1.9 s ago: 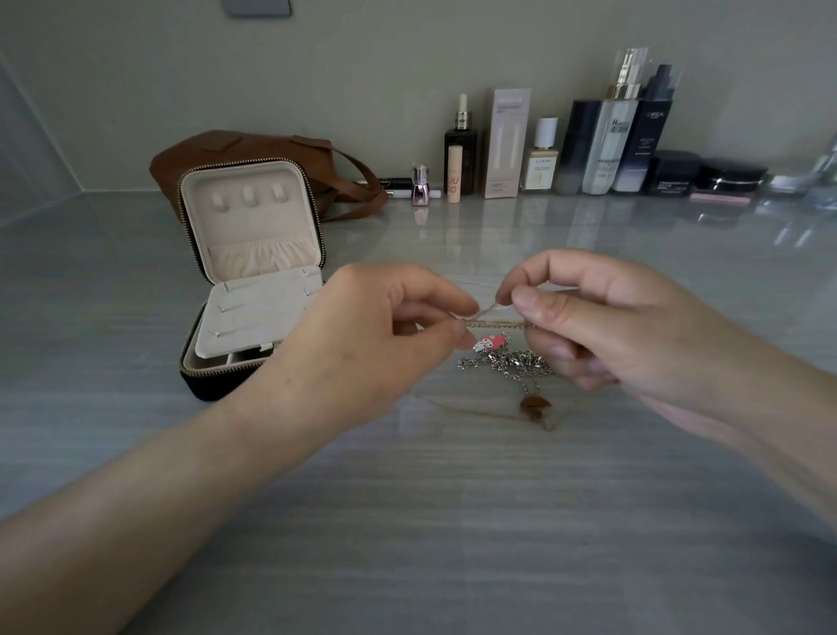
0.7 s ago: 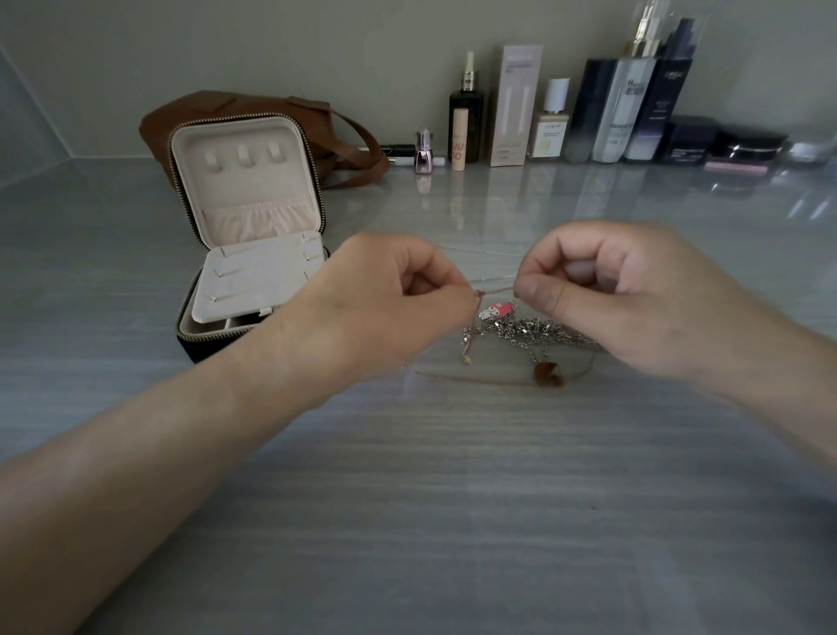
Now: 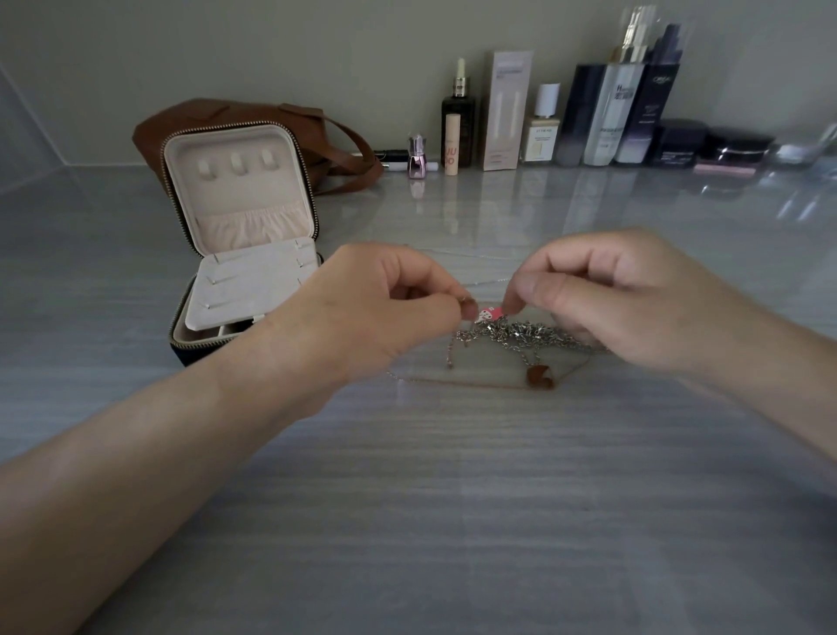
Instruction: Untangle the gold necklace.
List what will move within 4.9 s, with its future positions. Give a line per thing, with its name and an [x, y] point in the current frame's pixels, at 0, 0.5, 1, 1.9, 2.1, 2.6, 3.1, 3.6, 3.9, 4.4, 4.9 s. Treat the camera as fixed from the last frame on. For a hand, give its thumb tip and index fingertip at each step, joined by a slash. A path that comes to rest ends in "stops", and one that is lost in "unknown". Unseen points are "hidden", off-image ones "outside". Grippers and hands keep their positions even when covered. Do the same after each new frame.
gold pendant necklace: [487, 308] [487, 317] [490, 303] [476, 307] [476, 309] [481, 292] [482, 290] [475, 293] [475, 300] [483, 306] [486, 317]
left hand: [481, 307]/[502, 306] [488, 311]/[495, 317] [477, 321]/[486, 339] [457, 302]/[466, 320] [469, 302]/[475, 312] [465, 303]/[474, 313] [477, 319]/[487, 314] [466, 315]/[457, 313] [475, 317]/[474, 298] [492, 284]/[498, 293] [489, 290]/[506, 295]
right hand: [510, 283]/[498, 309] [489, 317]/[480, 317] [511, 304]/[517, 305] [490, 312]/[481, 303] [486, 322]/[474, 310] [505, 283]/[504, 314] [500, 275]/[493, 300] [502, 281]/[501, 310] [499, 276]/[492, 299] [494, 287]/[480, 301] [466, 327]/[471, 326]

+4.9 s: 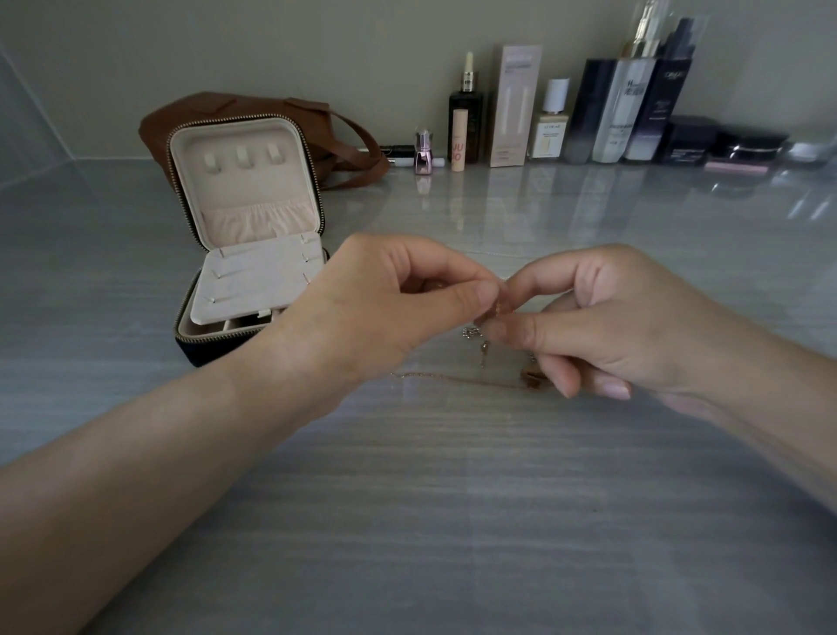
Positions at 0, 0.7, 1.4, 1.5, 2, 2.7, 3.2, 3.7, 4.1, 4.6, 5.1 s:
gold pendant necklace: [494, 314] [491, 310] [490, 294] [489, 293] [486, 295] [496, 288] [492, 293] [489, 288] [493, 309] [494, 332] [502, 332]
left hand: [498, 287]/[516, 293] [498, 301]/[486, 310] [491, 294]/[487, 295] [490, 299]/[483, 303] [483, 309]/[462, 306] [506, 316]/[495, 296] [492, 293]/[486, 300] [486, 292]/[478, 302] [510, 309]/[508, 304] [500, 321]/[504, 336] [506, 309]/[502, 326]
right hand: [475, 325]/[479, 323] [489, 307]/[480, 317] [496, 279]/[497, 299] [499, 280]/[499, 302] [513, 294]/[508, 312] [517, 272]/[515, 286] [503, 282]/[508, 301] [502, 304]/[505, 300] [526, 290]/[505, 312] [477, 330]/[478, 328] [480, 302]/[504, 326]

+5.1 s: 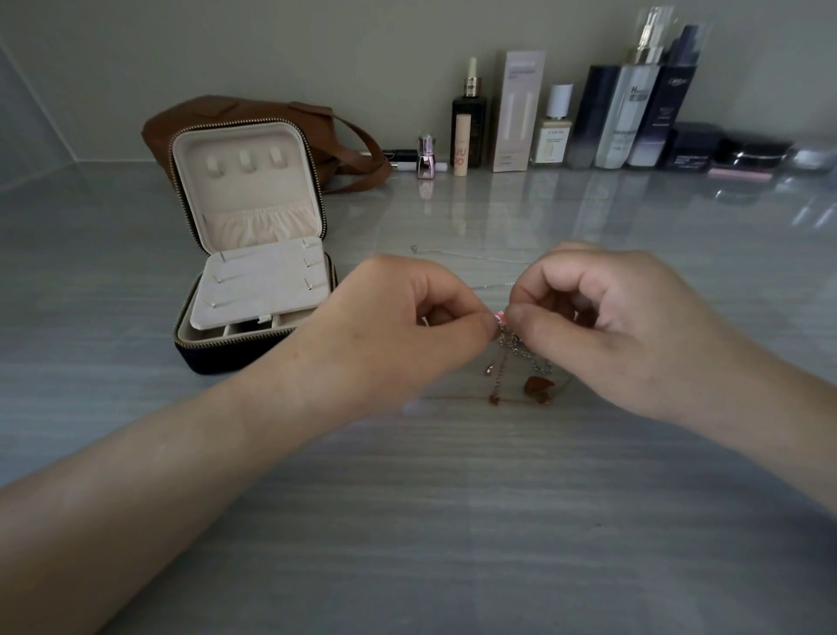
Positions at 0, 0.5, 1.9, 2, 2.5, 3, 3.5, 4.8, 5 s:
gold pendant necklace: [505, 340] [501, 338] [491, 333] [488, 332] [488, 335] [490, 335] [491, 335] [497, 329] [497, 328]
left hand: [508, 317]/[505, 334] [502, 318]/[502, 335] [502, 318]/[498, 327] [494, 318]/[498, 322] [499, 323]/[487, 332] [485, 331]/[497, 331] [496, 329]/[494, 337] [511, 312]/[504, 317] [516, 310]/[514, 313]
right hand: [483, 310]/[507, 334] [495, 319]/[495, 329] [493, 316]/[495, 321] [494, 311]/[499, 316] [498, 322]/[492, 326] [490, 344]/[483, 344] [475, 330]/[491, 334] [497, 313]/[500, 319] [497, 318]/[492, 323]

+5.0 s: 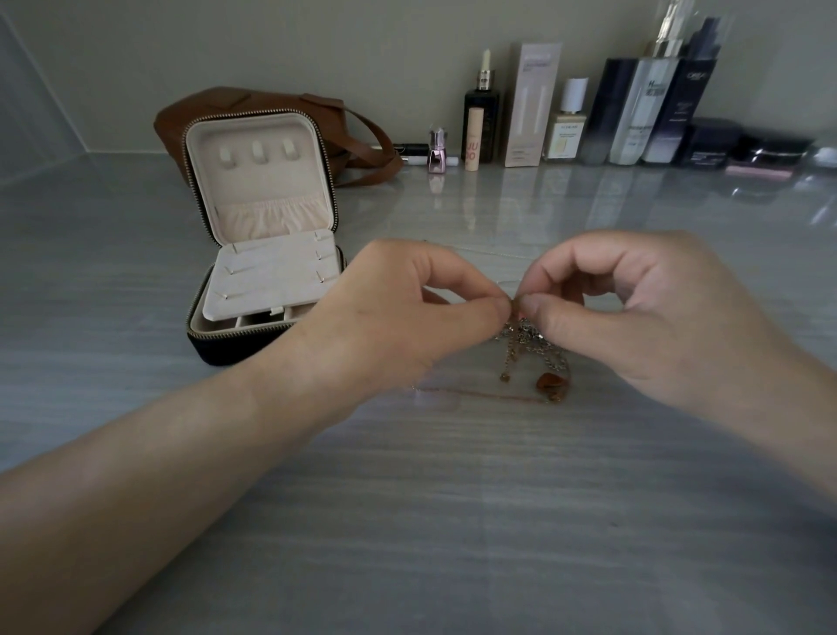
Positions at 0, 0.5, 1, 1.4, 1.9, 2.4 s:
gold pendant necklace: [514, 323] [510, 322] [509, 317] [513, 323] [506, 334] [490, 345]
right hand: [513, 313]/[508, 318] [515, 320]/[515, 320] [493, 308]/[510, 315] [520, 331]/[514, 329] [514, 304]/[508, 314] [492, 365]/[485, 353]

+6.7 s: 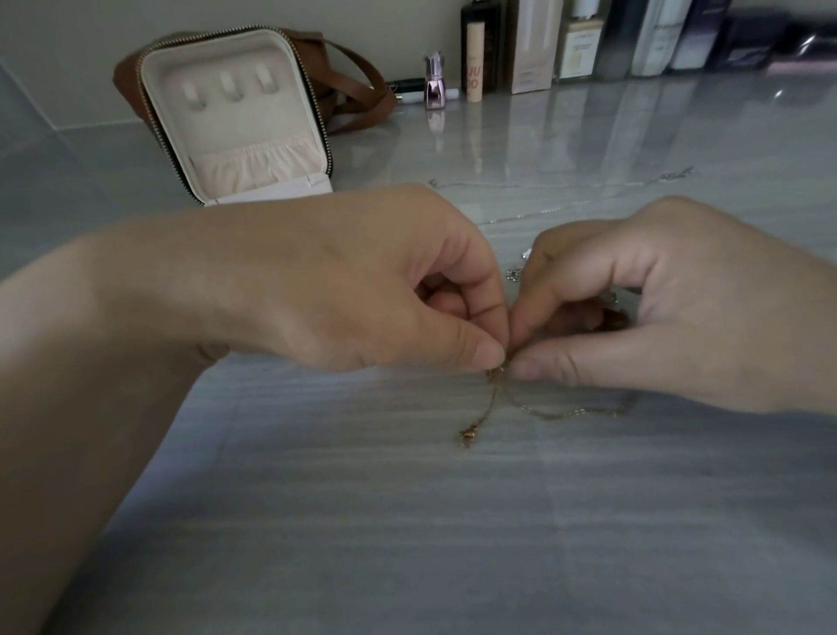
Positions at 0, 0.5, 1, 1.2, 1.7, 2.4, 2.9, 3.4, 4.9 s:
gold pendant necklace: [504, 377] [502, 367] [507, 357] [511, 350] [515, 327] [520, 318] [523, 313] [519, 313] [519, 320]
left hand: [457, 325]/[449, 332] [438, 312]/[436, 330] [475, 386]/[456, 360] [483, 326]/[474, 313] [509, 329]/[487, 329] [509, 303]/[502, 319] [530, 307]/[525, 313] [526, 348]/[502, 327] [513, 341]/[470, 342]

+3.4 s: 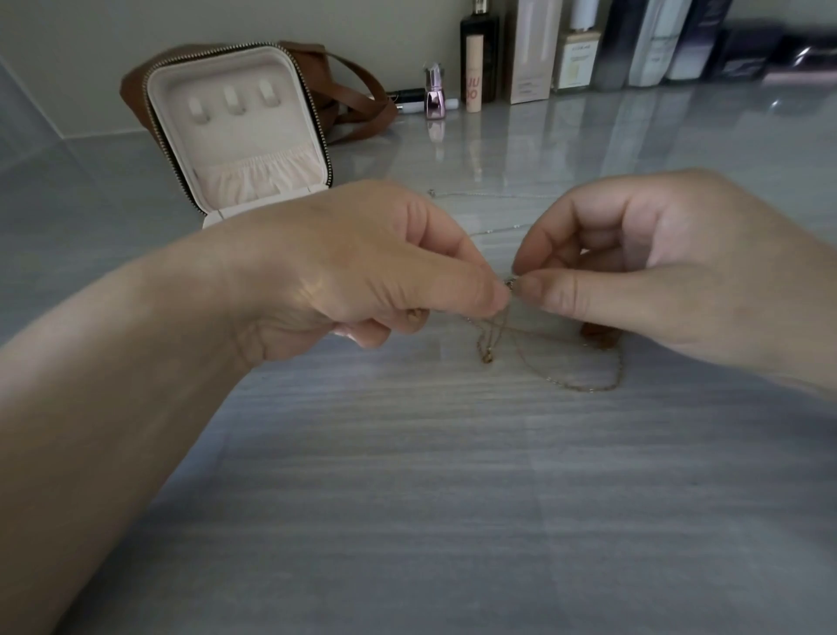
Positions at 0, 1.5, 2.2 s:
left hand: [517, 359]/[494, 338] [504, 352]/[464, 351] [520, 344]/[450, 350]
right hand: [513, 308]/[493, 268] [558, 377]/[524, 358] [557, 376]/[525, 360]

